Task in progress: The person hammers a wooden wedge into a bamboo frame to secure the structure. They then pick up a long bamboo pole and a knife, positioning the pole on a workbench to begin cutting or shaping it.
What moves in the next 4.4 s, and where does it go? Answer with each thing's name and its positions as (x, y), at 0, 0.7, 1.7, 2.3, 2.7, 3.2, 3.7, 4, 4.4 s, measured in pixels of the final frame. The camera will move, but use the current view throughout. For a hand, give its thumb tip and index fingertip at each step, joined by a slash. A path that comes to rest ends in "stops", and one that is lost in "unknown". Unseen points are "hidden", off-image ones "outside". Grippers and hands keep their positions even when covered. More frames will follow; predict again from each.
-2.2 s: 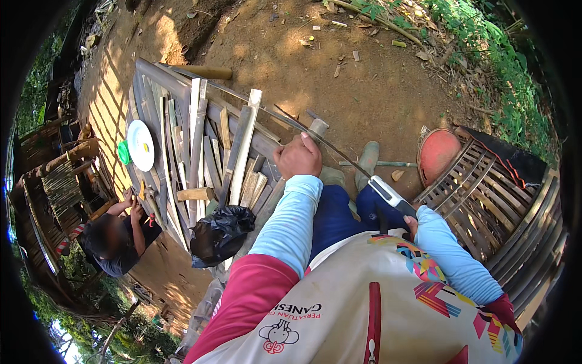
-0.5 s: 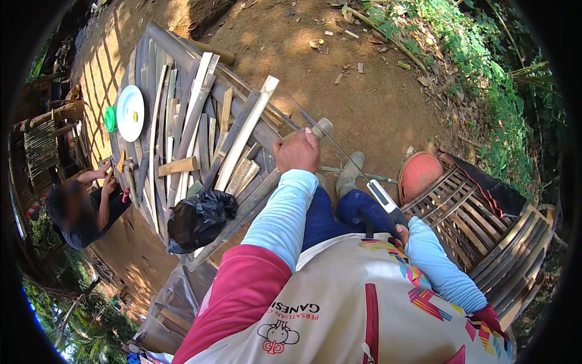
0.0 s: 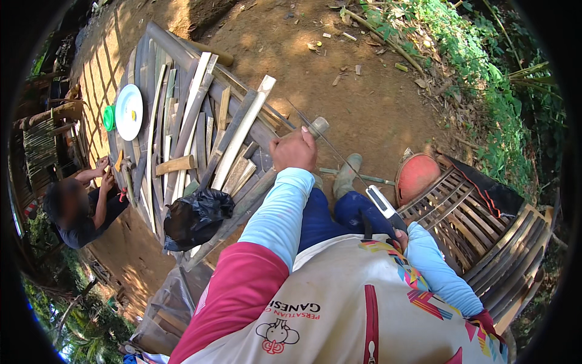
pruning saw with white and black handle: (373, 191) (381, 196) (360, 174) (333, 144) (331, 141) (337, 149) (344, 154) (355, 161) (355, 160)
long bamboo pole: (258, 191) (259, 192) (259, 189) (258, 191) (259, 191) (259, 191) (257, 191) (258, 193) (247, 200)
left hand: (305, 129)/(303, 140) (304, 131)/(302, 142) (307, 131)/(303, 142) (306, 129)/(304, 141) (304, 130)/(302, 140) (305, 131)/(302, 142) (306, 130)/(303, 142) (310, 129)/(307, 140) (294, 153)/(278, 132)
right hand: (399, 233)/(406, 234) (392, 221)/(402, 226) (383, 208)/(393, 214) (370, 193)/(382, 201) (368, 189)/(380, 196) (379, 202)/(389, 209) (373, 198)/(382, 202) (380, 206)/(386, 204) (380, 202)/(385, 201)

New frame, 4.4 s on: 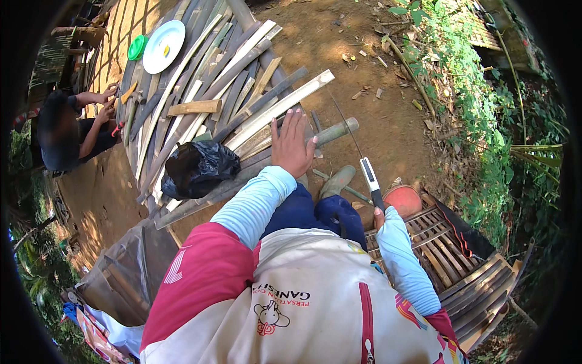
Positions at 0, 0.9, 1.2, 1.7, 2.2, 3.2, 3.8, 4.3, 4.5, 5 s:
pruning saw with white and black handle: (366, 164) (369, 171) (367, 170) (380, 198) (383, 210) (367, 167) (364, 162) (375, 182) (373, 188) (358, 146)
left hand: (316, 139)/(308, 116) (318, 148)/(318, 130) (320, 149)/(318, 128) (318, 149)/(317, 129) (318, 151)/(317, 132) (319, 150)/(317, 132) (319, 148)/(317, 131) (316, 143)/(314, 127) stops
right hand: (379, 207)/(381, 208) (380, 217)/(382, 219) (380, 211)/(382, 216) (385, 221)/(387, 224) (382, 222)/(384, 223) (376, 202)/(381, 208) (376, 205)/(379, 213) (385, 220)/(389, 228) (382, 225)/(388, 230) (376, 197)/(381, 206)

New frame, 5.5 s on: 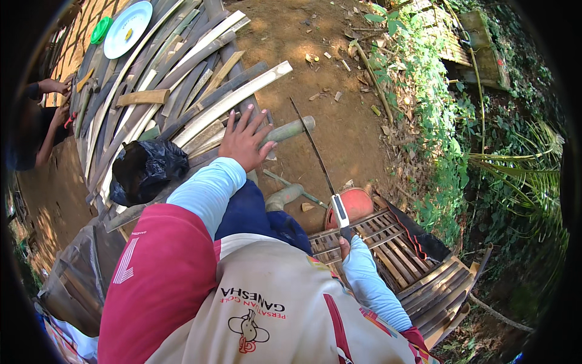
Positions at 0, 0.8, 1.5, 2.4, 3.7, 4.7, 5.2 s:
pruning saw with white and black handle: (336, 200) (328, 181) (329, 186) (323, 159) (321, 146) (320, 160) (287, 140)
right hand: (344, 240)/(347, 243) (342, 219)/(341, 223) (342, 233)/(341, 238) (347, 207)/(349, 208) (349, 202)/(356, 204) (344, 211)/(347, 211) (315, 182)/(328, 193)

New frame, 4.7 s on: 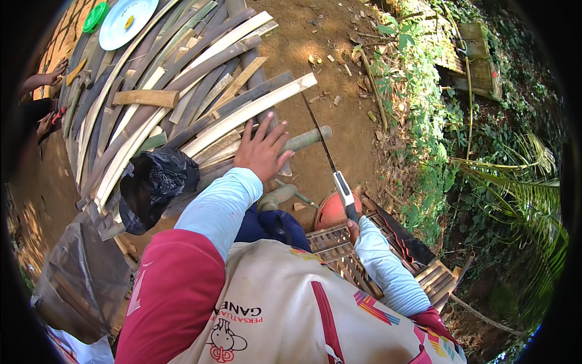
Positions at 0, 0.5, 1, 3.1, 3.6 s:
pruning saw with white and black handle: (339, 178) (307, 155) (351, 185) (209, 49) (209, 49)
long bamboo pole: (221, 173) (218, 170) (214, 170) (245, 172) (299, 184)
left hand: (288, 151)/(285, 132) (286, 151)/(283, 131) (272, 142)/(275, 123) (263, 189)/(268, 152) (333, 188)/(323, 148)
right hand: (353, 221)/(353, 220) (325, 193)/(335, 203) (357, 216)/(339, 222) (339, 137)/(337, 125) (360, 119)/(362, 103)

